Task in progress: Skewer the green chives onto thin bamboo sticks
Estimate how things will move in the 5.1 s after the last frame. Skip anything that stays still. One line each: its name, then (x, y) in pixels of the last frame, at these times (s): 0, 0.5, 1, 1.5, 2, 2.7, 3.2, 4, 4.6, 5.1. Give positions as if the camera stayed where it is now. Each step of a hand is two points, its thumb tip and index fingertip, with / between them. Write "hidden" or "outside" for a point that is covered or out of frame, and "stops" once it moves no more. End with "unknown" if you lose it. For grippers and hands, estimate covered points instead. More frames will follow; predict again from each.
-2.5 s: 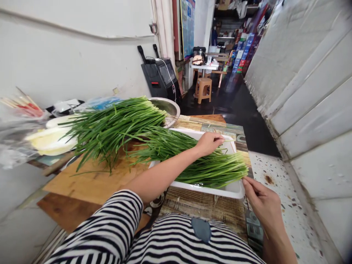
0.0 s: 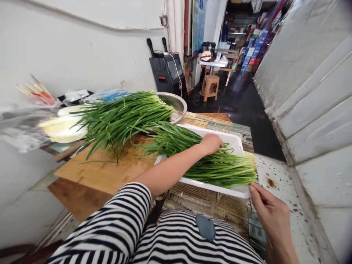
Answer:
large skewered bunch of chives: (223, 170) (222, 168) (210, 164) (209, 161) (209, 161) (209, 161) (210, 162) (213, 163) stops
left hand: (221, 150)/(221, 149) (223, 141)/(228, 137) (212, 137)/(215, 137) (217, 134)/(218, 136) (219, 134)/(219, 134) (219, 134)/(221, 133) (223, 144)/(226, 145) (207, 140)/(210, 141) (211, 143)/(210, 148) (219, 139)/(220, 140)
right hand: (251, 190)/(248, 184) (254, 186)/(250, 181) (240, 176)/(235, 172) (239, 171)/(234, 167) (238, 171)/(234, 167) (237, 170)/(233, 166) (238, 169)/(235, 166) (242, 178)/(238, 174) (242, 177)/(239, 173) (242, 175)/(239, 171)

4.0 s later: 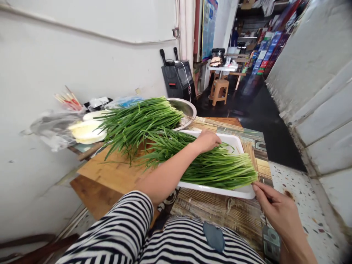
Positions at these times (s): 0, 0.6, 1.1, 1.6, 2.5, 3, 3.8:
large skewered bunch of chives: (223, 170) (224, 170) (223, 170) (223, 170) (224, 171) (224, 170) (230, 145)
left hand: (217, 145)/(219, 147) (220, 149)/(219, 154) (229, 145)/(230, 147) (233, 144)/(233, 145) (235, 146)/(234, 147) (239, 149)/(239, 153) (215, 125)/(216, 131)
right hand: (255, 189)/(251, 184) (255, 187)/(252, 182) (255, 185)/(251, 180) (254, 186)/(250, 180) (255, 186)/(250, 181) (254, 184)/(250, 179) (284, 133)/(272, 129)

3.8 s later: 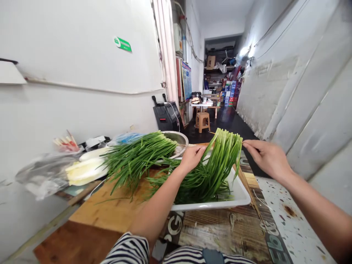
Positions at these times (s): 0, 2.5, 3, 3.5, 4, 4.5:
large skewered bunch of chives: (219, 161) (152, 120) (151, 147) (143, 150) stops
loose green chives: (184, 187) (184, 187) (184, 187) (184, 187) (196, 180) (197, 178)
left hand: (205, 147)/(206, 152) (145, 148)/(148, 145) (139, 149)/(135, 146) unknown

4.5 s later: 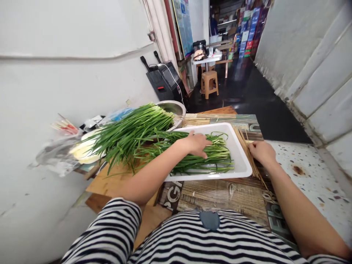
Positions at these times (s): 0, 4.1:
thin bamboo skewer: (253, 158) (239, 165)
left hand: (207, 158)/(212, 146) (208, 142)/(209, 142)
right hand: (250, 144)/(250, 149) (231, 150)/(229, 139)

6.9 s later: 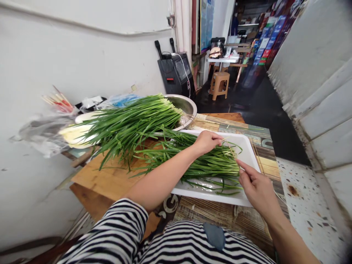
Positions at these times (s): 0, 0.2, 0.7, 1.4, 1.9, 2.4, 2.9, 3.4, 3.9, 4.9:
thin bamboo skewer: (238, 162) (238, 163) (244, 167) (253, 172) (252, 173) (252, 175) (252, 175) (252, 177) (256, 173) (251, 174)
small bunch of chive stalks: hidden hidden (239, 162) (237, 174) (238, 177) (231, 179) (232, 179) (232, 181) (238, 175) (235, 180)
left hand: (220, 142)/(224, 142) (222, 141)/(225, 140) (231, 159)/(232, 161) (231, 170)/(230, 169) (229, 171)/(229, 167) (234, 152)/(237, 153) (234, 150)/(237, 148) (235, 153)/(237, 150) (249, 172)/(251, 173) (226, 174)/(228, 171)

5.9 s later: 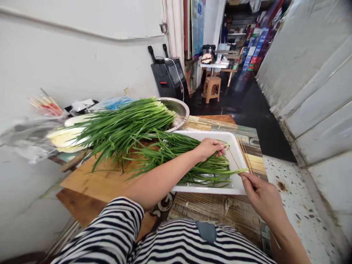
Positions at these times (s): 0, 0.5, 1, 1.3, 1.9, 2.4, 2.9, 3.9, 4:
left hand: (224, 148)/(227, 149) (222, 146)/(227, 149) (222, 146)/(227, 148) (223, 146)/(227, 148) (224, 151)/(230, 150) (221, 167)/(221, 165) (220, 154)/(222, 154) (223, 148)/(225, 148) (222, 148)/(225, 147)

